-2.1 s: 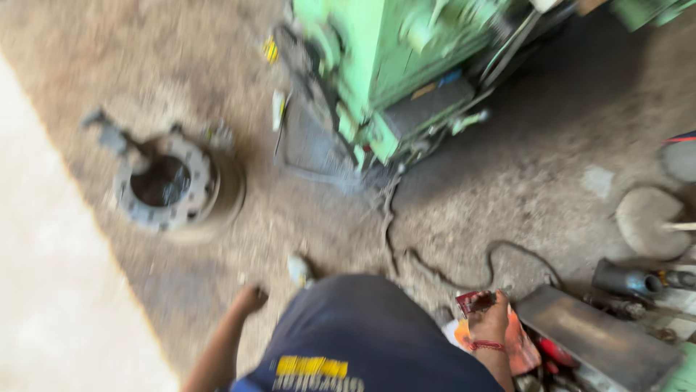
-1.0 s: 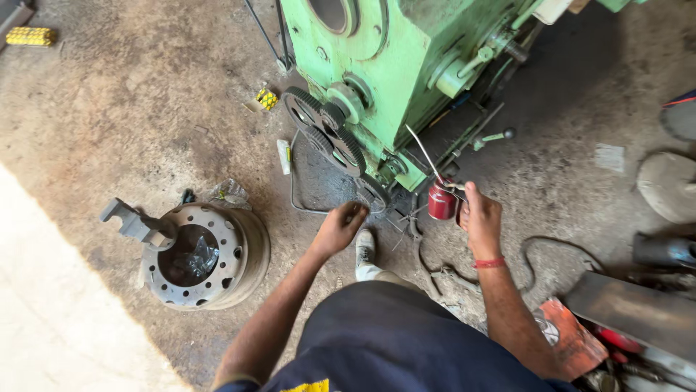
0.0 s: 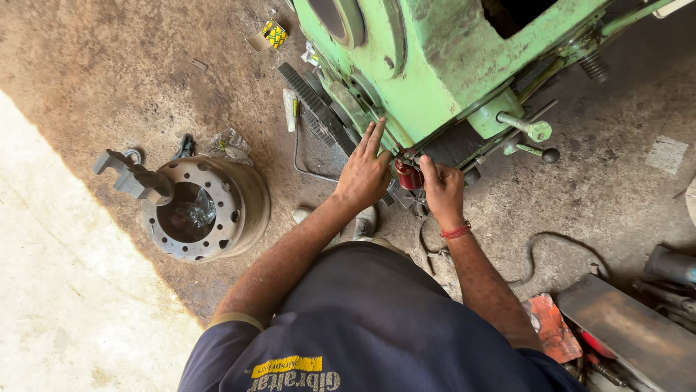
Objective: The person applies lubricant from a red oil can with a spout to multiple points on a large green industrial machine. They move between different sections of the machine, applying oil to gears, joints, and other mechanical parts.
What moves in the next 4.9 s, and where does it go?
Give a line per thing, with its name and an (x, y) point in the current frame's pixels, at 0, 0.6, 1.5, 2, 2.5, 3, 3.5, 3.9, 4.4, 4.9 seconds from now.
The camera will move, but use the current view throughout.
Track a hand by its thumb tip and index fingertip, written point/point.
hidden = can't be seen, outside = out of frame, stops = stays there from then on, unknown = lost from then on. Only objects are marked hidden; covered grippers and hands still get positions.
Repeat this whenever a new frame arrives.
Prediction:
red oil can with spout: (409, 173) (412, 169) (406, 173) (395, 178) (399, 173) (396, 168) (394, 166) (394, 166) (395, 167) (386, 166)
left hand: (385, 167)/(382, 159) (381, 164)/(375, 167) (386, 166)/(383, 162) (369, 129)/(384, 125) (365, 122)/(384, 125) (386, 148)/(397, 142) (382, 146)/(394, 140) (380, 145)/(393, 139) (376, 143)/(390, 139) (371, 133)/(386, 133)
right hand: (425, 158)/(430, 188) (427, 155)/(433, 183) (435, 160)/(434, 188) (433, 185)/(426, 205) (427, 184)/(428, 207) (427, 176)/(427, 201) (424, 174)/(423, 199) (422, 175)/(420, 201) (421, 172)/(419, 200) (401, 175)/(400, 197)

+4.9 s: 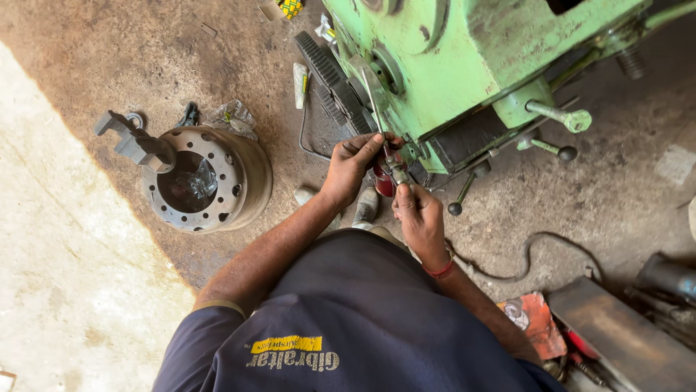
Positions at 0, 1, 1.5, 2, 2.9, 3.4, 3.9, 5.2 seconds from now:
left hand: (377, 137)/(393, 138) (375, 138)/(390, 138) (376, 142)/(389, 139) (380, 146)/(396, 145) (387, 137)/(389, 142) (387, 140)/(391, 144) stops
right hand: (403, 187)/(398, 208) (396, 187)/(386, 199) (397, 185)/(391, 203) (404, 190)/(399, 212) (418, 164)/(418, 194) (418, 160)/(418, 191) (417, 160)/(417, 191) (423, 162)/(422, 191)

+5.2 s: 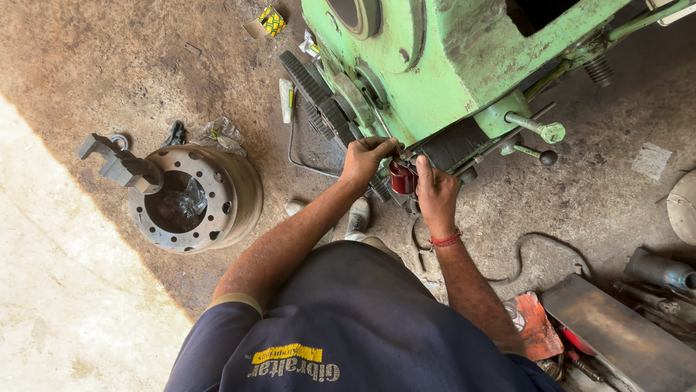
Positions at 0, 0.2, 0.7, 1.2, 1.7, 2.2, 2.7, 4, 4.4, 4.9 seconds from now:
red oil can with spout: (403, 175) (403, 176) (405, 179) (407, 182) (433, 191) (429, 213) (430, 211) (427, 209) (426, 207) (407, 184)
left hand: (393, 141)/(396, 145) (393, 141)/(396, 145) (395, 143)/(398, 146) (398, 147)/(401, 150) (417, 173)/(415, 165) (423, 221)/(419, 217) (418, 223)/(415, 223) (415, 219)/(414, 216) (408, 194)/(404, 184) (388, 134)/(397, 139)
right hand: (425, 161)/(424, 191) (423, 162)/(422, 192) (426, 165)/(419, 187) (430, 171)/(424, 196) (453, 194)/(443, 209) (436, 208)/(426, 220) (435, 206)/(423, 219) (434, 207)/(422, 219) (436, 206)/(425, 221) (428, 182)/(423, 208)

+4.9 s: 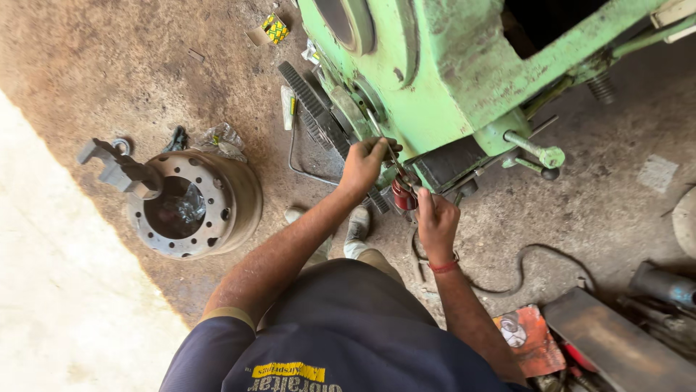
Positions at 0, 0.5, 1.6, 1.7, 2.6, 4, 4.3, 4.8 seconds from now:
red oil can with spout: (405, 192) (407, 185) (410, 187) (410, 187) (421, 192) (563, 166) (583, 142) (602, 115)
left hand: (383, 140)/(393, 144) (384, 131)/(394, 137) (387, 134)/(397, 139) (387, 132)/(396, 136) (339, 181)/(347, 179) (365, 187)/(369, 181) (387, 161)/(392, 157) (385, 132)/(390, 129)
right hand: (425, 191)/(421, 216) (429, 176)/(424, 203) (435, 182)/(428, 207) (434, 180)/(426, 203) (447, 202)/(437, 217) (619, 171)/(598, 186) (634, 147)/(614, 166) (656, 116)/(633, 135)

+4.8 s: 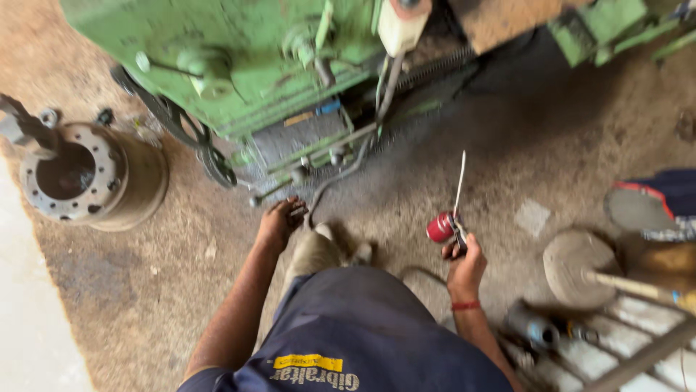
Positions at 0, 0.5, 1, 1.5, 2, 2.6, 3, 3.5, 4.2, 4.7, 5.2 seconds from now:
red oil can with spout: (444, 228) (445, 235) (431, 198) (407, 178) (383, 158) (388, 182) (390, 181) (380, 184) (376, 185) (375, 188) (371, 177)
black gearbox cover flap: (300, 137) (300, 137) (300, 137) (300, 137) (300, 137) (300, 137) (300, 137) (300, 137) (300, 137) (227, 218) (226, 207)
left hand: (290, 200)/(297, 197) (307, 183)/(313, 182) (311, 188)/(317, 185) (309, 194)/(313, 189) (302, 238)/(305, 231) (299, 196)/(303, 194) (297, 183)/(301, 185) (298, 182)/(301, 190) (302, 184)/(308, 188) (296, 183)/(298, 187) (292, 172)/(294, 182)
right hand: (475, 238)/(461, 248) (464, 239)/(454, 256) (448, 201)/(441, 215) unknown

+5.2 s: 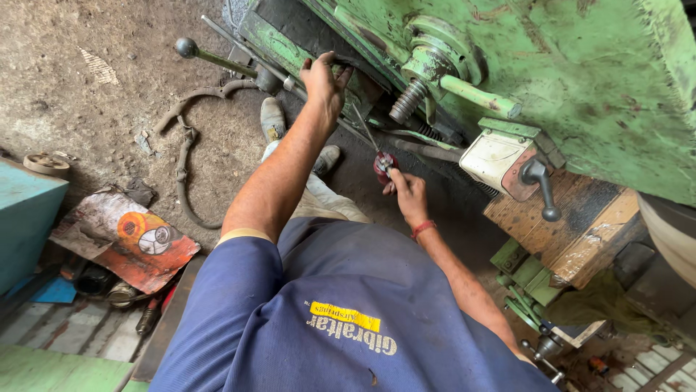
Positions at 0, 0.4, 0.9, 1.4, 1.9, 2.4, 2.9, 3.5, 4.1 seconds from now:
red oil can with spout: (385, 167) (388, 160) (383, 153) (381, 152) (380, 147) stops
black gearbox cover flap: (321, 46) (328, 47) (349, 65) (334, 50) (330, 43) (327, 48) stops
left hand: (329, 56)/(311, 58) (345, 51)/(313, 56) (330, 37)/(331, 40) (329, 28)/(343, 27) (327, 27)/(324, 28) (325, 28)/(326, 31) (325, 30)/(322, 33) (324, 31)/(325, 33) (326, 29)/(330, 32)
right hand: (394, 170)/(388, 187) (399, 155)/(391, 171) (395, 144)/(390, 164) (392, 144)/(384, 162) (388, 140)/(379, 159) stops

